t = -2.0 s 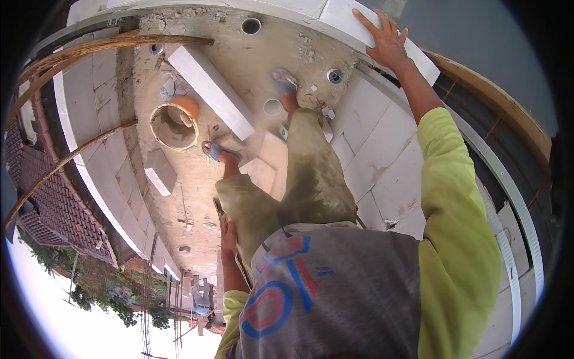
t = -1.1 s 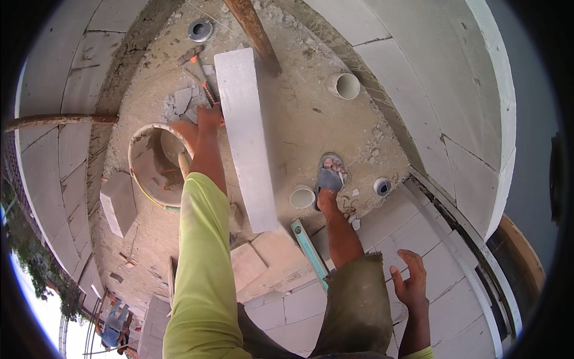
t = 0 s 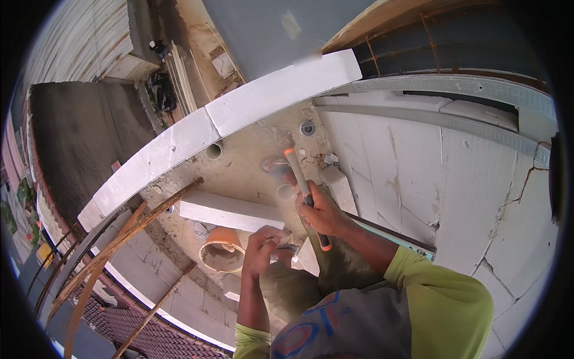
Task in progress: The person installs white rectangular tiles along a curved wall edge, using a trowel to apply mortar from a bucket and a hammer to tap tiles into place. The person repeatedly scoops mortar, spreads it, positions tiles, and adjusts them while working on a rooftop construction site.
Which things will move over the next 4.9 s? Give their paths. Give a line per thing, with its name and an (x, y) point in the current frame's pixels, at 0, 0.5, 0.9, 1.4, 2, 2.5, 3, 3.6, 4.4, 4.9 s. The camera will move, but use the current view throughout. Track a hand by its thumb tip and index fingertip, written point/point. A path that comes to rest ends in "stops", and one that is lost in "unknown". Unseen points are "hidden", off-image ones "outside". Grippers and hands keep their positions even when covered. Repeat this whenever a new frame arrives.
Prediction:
hammer with orange and black handle: (303, 187) (365, 85) (345, 93) (285, 99) (261, 105) (295, 80) (304, 69) (275, 8) (292, 20) (290, 4)
left hand: (275, 233)/(276, 229) (254, 85)/(240, 88) (257, 88)/(243, 90) (235, 116)/(228, 96) (241, 120)/(230, 96) (288, 99)/(275, 76) (286, 103)/(273, 78) (283, 89)/(263, 87) stops
right hand: (298, 207)/(294, 189) (344, 114)/(347, 111) (330, 123)/(336, 121) (303, 136)/(310, 131) (303, 145)/(309, 144) (338, 137)/(340, 146) (335, 129)/(338, 136) (309, 40)/(306, 32) (317, 43)/(306, 42) (352, 108)/(358, 88)

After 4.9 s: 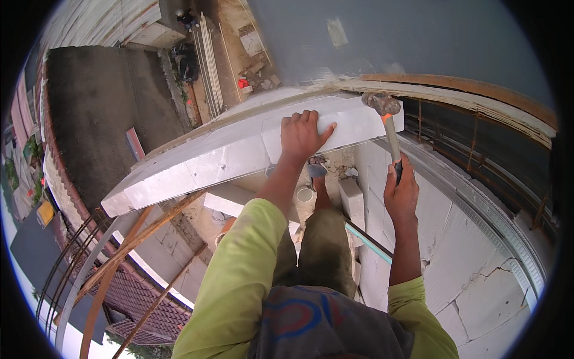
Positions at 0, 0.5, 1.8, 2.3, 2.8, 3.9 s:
hammer with orange and black handle: (392, 139) (376, 148) (372, 155) (366, 232) (371, 244) hidden
left hand: (332, 126)/(313, 120) (326, 122)/(303, 109) (325, 126)/(307, 106) (298, 206)/(294, 194) (403, 112)/(396, 83) unknown
right hand: (388, 166)/(398, 148) (375, 174)/(380, 166) (371, 179)/(376, 175) (363, 248)/(368, 247) (368, 256)/(372, 258) (378, 238)/(379, 240)

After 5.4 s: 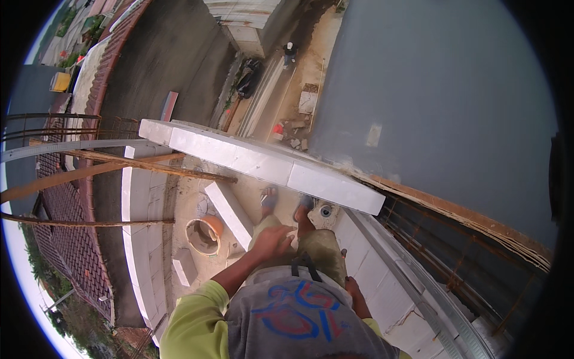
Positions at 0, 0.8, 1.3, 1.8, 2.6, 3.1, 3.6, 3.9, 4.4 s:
hammer with orange and black handle: hidden hidden hidden (330, 273) (342, 257) (325, 222) (307, 220) (307, 218) (301, 209)
left hand: (291, 239)/(292, 230) (226, 248)/(227, 249) (216, 255)/(217, 262) (218, 278)/(223, 279) (228, 289)/(229, 290) unknown
right hand: (344, 276)/(345, 280) (326, 276)/(327, 279) (321, 273)/(323, 274) (318, 256)/(320, 257) (327, 246)/(327, 249) (329, 231)/(330, 232) (310, 236)/(320, 231) (313, 229)/(320, 222) (307, 218)/(308, 208)

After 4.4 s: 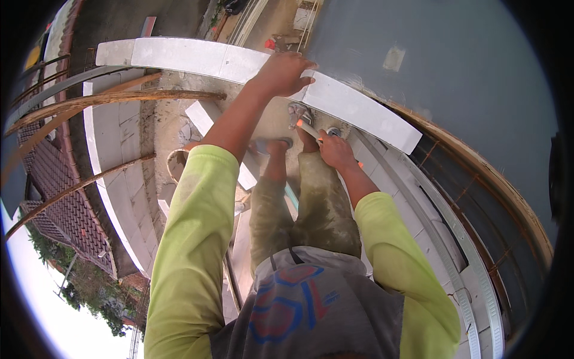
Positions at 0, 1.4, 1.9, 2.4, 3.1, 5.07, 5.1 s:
hammer with orange and black handle: (313, 133) (341, 128) (370, 80) (351, 74) (356, 128) (105, 195) (107, 194)
left hand: (312, 80)/(315, 65) (315, 84)/(322, 71) (314, 86)/(321, 74) (314, 86)/(320, 73) (321, 87)/(326, 73) (339, 225)/(346, 216) (340, 226)/(345, 216)
right hand: (321, 145)/(322, 132) (343, 144)/(349, 138) (375, 84)/(371, 93) (358, 76)/(362, 88) (362, 140)/(368, 138) (106, 181)/(102, 182) (105, 177)/(102, 179)

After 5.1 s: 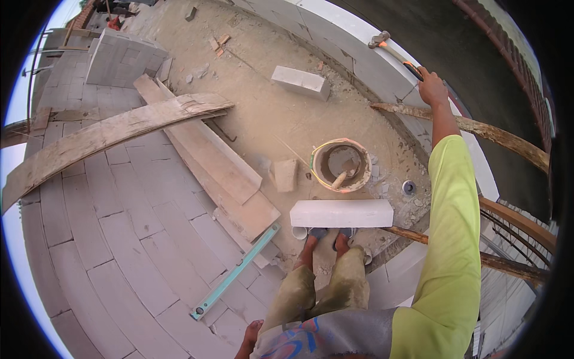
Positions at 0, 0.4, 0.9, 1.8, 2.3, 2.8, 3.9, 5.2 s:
hammer with orange and black handle: (399, 57) (410, 65) stops
orange mortar bucket: (341, 166) (341, 166) (341, 166) (327, 202) (299, 257) (318, 281) (390, 283) (344, 270)
trowel with wooden handle: (343, 176) (343, 176) (343, 176) (365, 202) (369, 260) (355, 269) (359, 286) (424, 272)
left hand: (262, 321)/(265, 319) (271, 297)/(269, 293) (321, 154)/(312, 157) (309, 183)/(308, 193) (264, 237)/(276, 228) (298, 278)/(305, 252) (380, 262)/(373, 259) (318, 262)/(315, 250)
right hand: (420, 81)/(420, 69) (402, 100)/(405, 87) (341, 242)/(342, 240) (374, 227)/(368, 211) (361, 296)/(367, 276) (345, 305)/(351, 289) (361, 323)/(367, 306) (416, 292)/(430, 289)

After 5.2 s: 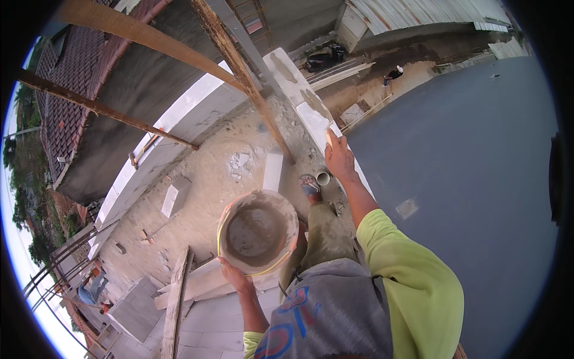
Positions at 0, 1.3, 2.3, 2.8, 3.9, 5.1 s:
orange mortar bucket: (257, 232) (248, 215) (230, 185) (228, 178) stops
trowel with wooden handle: (323, 128) (275, 211) (224, 163) (224, 163) (224, 163) hidden
thin guide string: hidden hidden (307, 160) (269, 88) (258, 72) (258, 65)
left hand: (219, 257)/(231, 250) (199, 227)/(215, 228) (221, 205)/(228, 203) (261, 88)/(268, 91) (261, 63)/(262, 67) (252, 53)/(255, 60)
right hand: (328, 148)/(329, 130) (277, 245)/(272, 230) (310, 170)/(308, 170) (283, 84)/(283, 83) (265, 73)/(265, 72) (261, 66)/(260, 66)

